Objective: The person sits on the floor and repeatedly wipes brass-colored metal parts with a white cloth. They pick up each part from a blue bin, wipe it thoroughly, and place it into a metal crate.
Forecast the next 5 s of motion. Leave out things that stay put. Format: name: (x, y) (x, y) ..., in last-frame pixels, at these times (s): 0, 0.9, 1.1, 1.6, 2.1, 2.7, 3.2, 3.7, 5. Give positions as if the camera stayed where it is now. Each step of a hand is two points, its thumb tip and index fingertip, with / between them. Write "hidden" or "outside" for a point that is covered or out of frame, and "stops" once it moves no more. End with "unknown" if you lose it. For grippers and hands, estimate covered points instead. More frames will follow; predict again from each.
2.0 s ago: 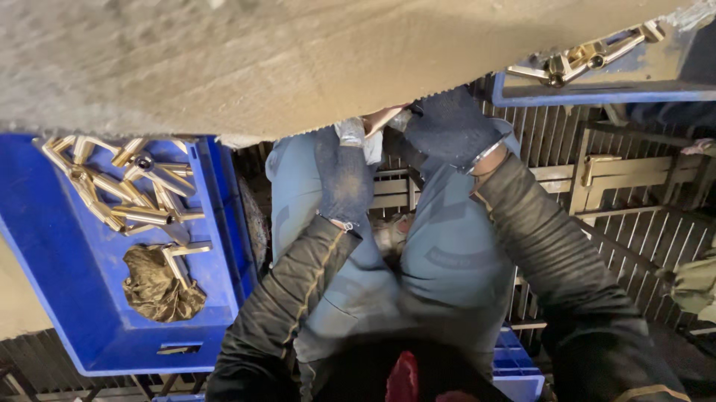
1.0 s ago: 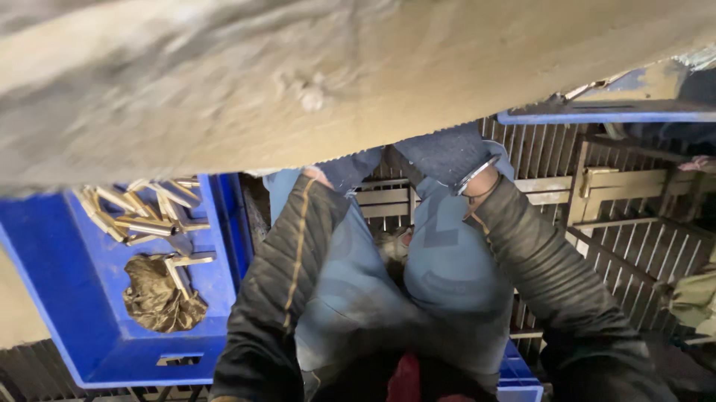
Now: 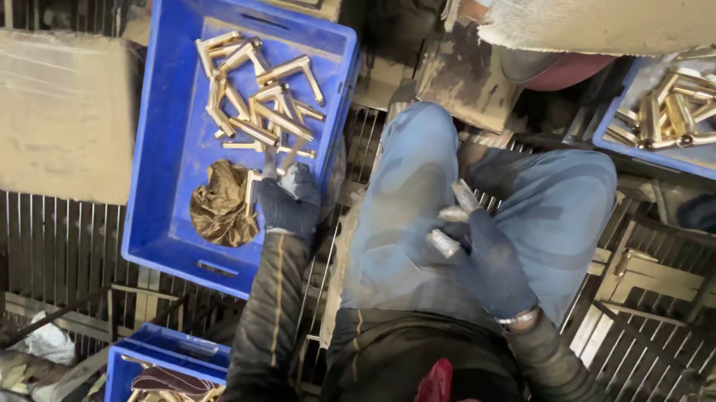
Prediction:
angled brass spout: (285, 156) (268, 141) stops
angled brass spout: hidden hidden hidden outside (485, 268) (503, 223) (522, 119) (495, 141) (523, 119)
white cloth: (295, 179) (466, 144) (454, 141) (458, 140) (452, 225) (488, 202) (510, 114) hidden hidden
left hand: (292, 172)/(297, 175) (477, 133)/(464, 126) (465, 130)/(455, 128) (470, 137)/(457, 137) (470, 236)/(467, 216) (488, 196)/(499, 175) (515, 117)/(521, 104) (457, 149)/(461, 142) (514, 137)/(508, 114)
right hand: (432, 242)/(456, 187) outside outside outside (511, 297)/(529, 265) (502, 257)/(506, 231) (516, 149)/(541, 135) (526, 155)/(525, 141) (534, 131)/(553, 115)

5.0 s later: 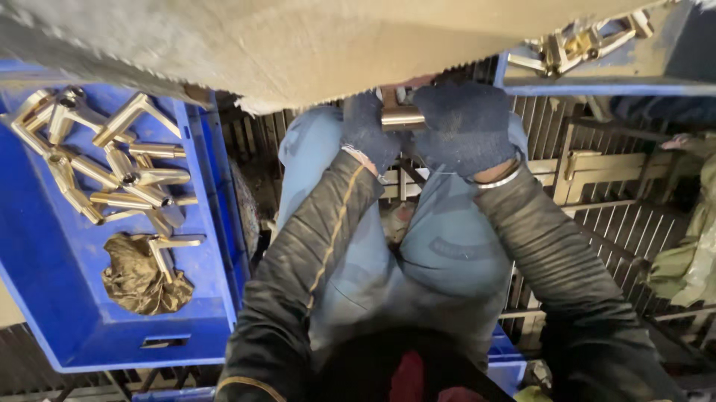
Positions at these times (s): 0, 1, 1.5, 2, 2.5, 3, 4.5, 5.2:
angled brass spout: (397, 113) (392, 110) (414, 281) (400, 115) (398, 153) (395, 201) (473, 301) (463, 162)
white cloth: hidden hidden (395, 238) (394, 206) (394, 178) (394, 154) (310, 245) (386, 163)
left hand: (401, 125)/(387, 104) (401, 101)/(397, 91) (394, 228)/(416, 207) (408, 105)/(404, 86) (399, 111)/(397, 97) (382, 142)/(402, 135) (313, 251)/(291, 220) (374, 149)/(397, 145)
right hand: (405, 131)/(417, 111) (407, 127)/(408, 103) (438, 299)/(446, 276) (415, 122)/(421, 109) (397, 96)/(408, 61) (379, 210)/(390, 182) (459, 315)/(467, 287) (453, 173)/(471, 139)

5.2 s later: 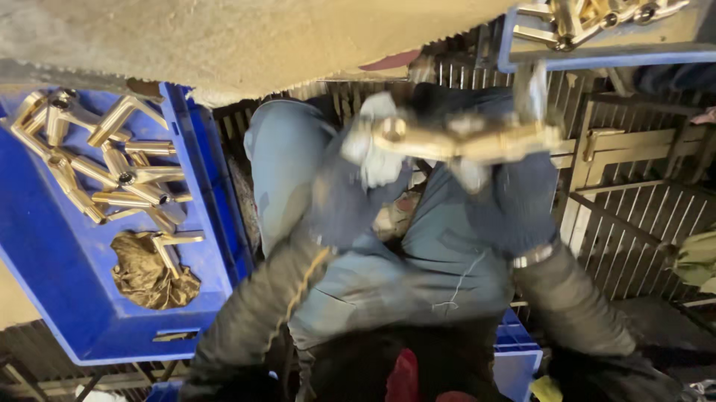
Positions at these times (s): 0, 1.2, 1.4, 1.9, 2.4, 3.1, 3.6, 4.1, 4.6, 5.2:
angled brass spout: (464, 143) (432, 90) (427, 81) (423, 81) (419, 80) (419, 71) hidden hidden hidden (444, 121)
white cloth: (378, 145) (364, 94) (376, 97) (361, 86) (364, 99) (362, 86) (354, 95) (345, 92) (334, 110) (353, 168)
left hand: (363, 129)/(391, 123) (393, 79)/(386, 63) (392, 79)/(384, 63) (389, 78)/(379, 62) (384, 71)/(372, 52) (379, 69)/(364, 49) (372, 72)/(356, 51) (367, 64)/(349, 43) (357, 77)/(344, 58) (357, 161)/(357, 137)
right hand: (453, 156)/(474, 115) (431, 81)/(432, 54) (442, 63)/(444, 29) (429, 72)/(434, 42) (434, 69)/(443, 40) (434, 71)/(434, 47) (438, 66)/(436, 49) (426, 80)/(419, 67) (442, 64)/(445, 34) (413, 139)/(425, 101)

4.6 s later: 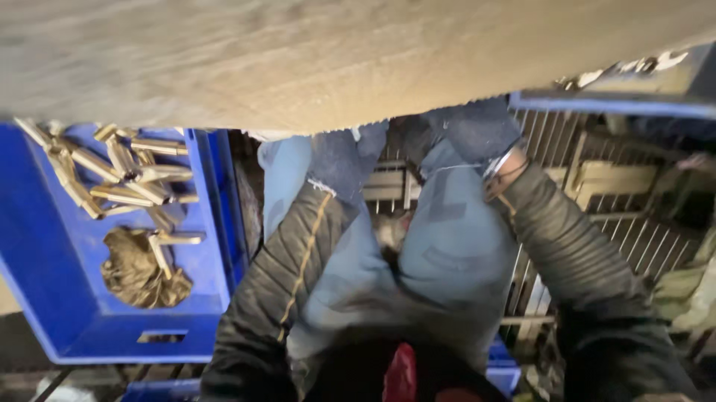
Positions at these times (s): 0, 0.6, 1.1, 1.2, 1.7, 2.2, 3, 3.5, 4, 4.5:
angled brass spout: hidden (454, 146) (390, 106) (393, 115) (413, 163) (434, 217) (160, 169) stops
white cloth: (356, 133) (376, 194) (380, 129) (377, 121) (360, 175) (340, 240) (255, 258) (331, 200) (336, 184) (362, 220)
left hand: (382, 104)/(370, 84) (382, 188)/(381, 164) (365, 103)/(369, 96) (370, 106)/(367, 95) (397, 105)/(396, 77) (347, 240)/(342, 211) (240, 248)/(259, 239) (338, 186)/(329, 180) (345, 174)/(336, 169) (372, 218)/(372, 209)
right hand: (460, 96)/(466, 69) (432, 168)/(448, 134) (408, 104)/(410, 73) (406, 104)/(407, 74) (408, 105)/(412, 67) (393, 251)/(389, 213) (485, 205)/(491, 198) (664, 90)/(676, 79) (587, 38)/(620, 29) (588, 249)/(518, 216)

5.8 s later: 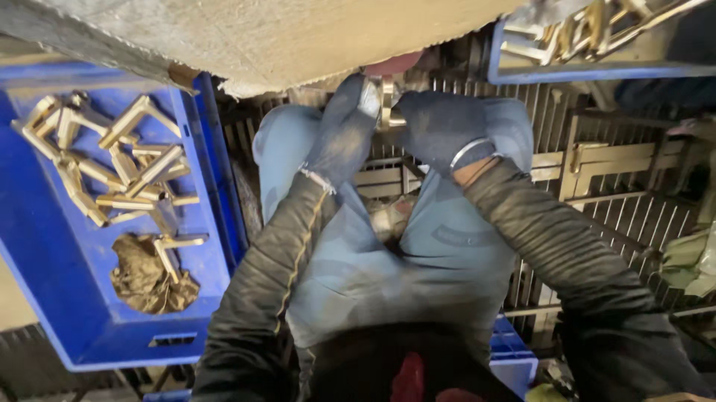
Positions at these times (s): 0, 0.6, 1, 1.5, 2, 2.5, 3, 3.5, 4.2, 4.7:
angled brass spout: (388, 106) (382, 115) (383, 219) (391, 193) (387, 102) (396, 146) (406, 197) (398, 208) (385, 141) (377, 100)
white cloth: (369, 98) (369, 148) (368, 190) (376, 157) (380, 156) (383, 155) (386, 154) (385, 164) hidden hidden
left hand: (368, 88)/(382, 89) (368, 135)/(357, 123) (357, 195)/(373, 164) (367, 142)/(386, 132) (395, 89)/(380, 79) (395, 87)/(381, 76) (391, 172)/(391, 154) (386, 165)/(390, 147) (391, 108)/(384, 99) (392, 105)/(387, 110)
right hand: (385, 137)/(410, 122) (401, 120)/(395, 94) (407, 225)/(408, 195) (424, 205)/(426, 182) (393, 90)/(397, 63) (371, 84)/(379, 34) (424, 196)/(428, 188) (410, 215)/(431, 205) (382, 91)/(386, 48) (387, 136)/(387, 94)

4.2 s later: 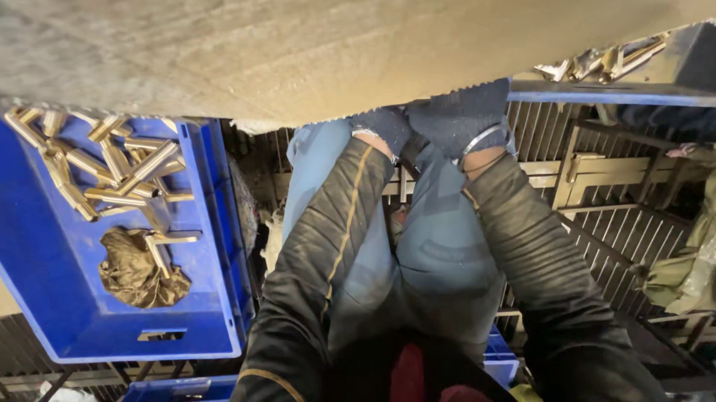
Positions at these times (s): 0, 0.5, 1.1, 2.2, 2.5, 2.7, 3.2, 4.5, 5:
angled brass spout: (406, 145) (399, 102) (437, 367) (464, 222) (470, 131) hidden hidden hidden hidden
white cloth: hidden hidden (383, 283) (386, 207) (392, 149) (391, 113) (387, 106) (383, 121) (373, 109)
left hand: (405, 109)/(398, 100) (411, 108)/(404, 112) (394, 304)/(399, 261) (363, 198)/(380, 179) (379, 131)/(404, 120) (410, 118)/(411, 103) (413, 108)/(406, 96) (398, 106)/(390, 87) (399, 106)/(385, 86)
right hand: (405, 93)/(414, 50) (411, 141)/(416, 98) (441, 401)/(439, 335) (443, 232)/(489, 188) (466, 158)/(488, 122) (456, 99)/(477, 66) (448, 99)/(456, 79) (456, 83)/(454, 63) (440, 97)/(443, 81)

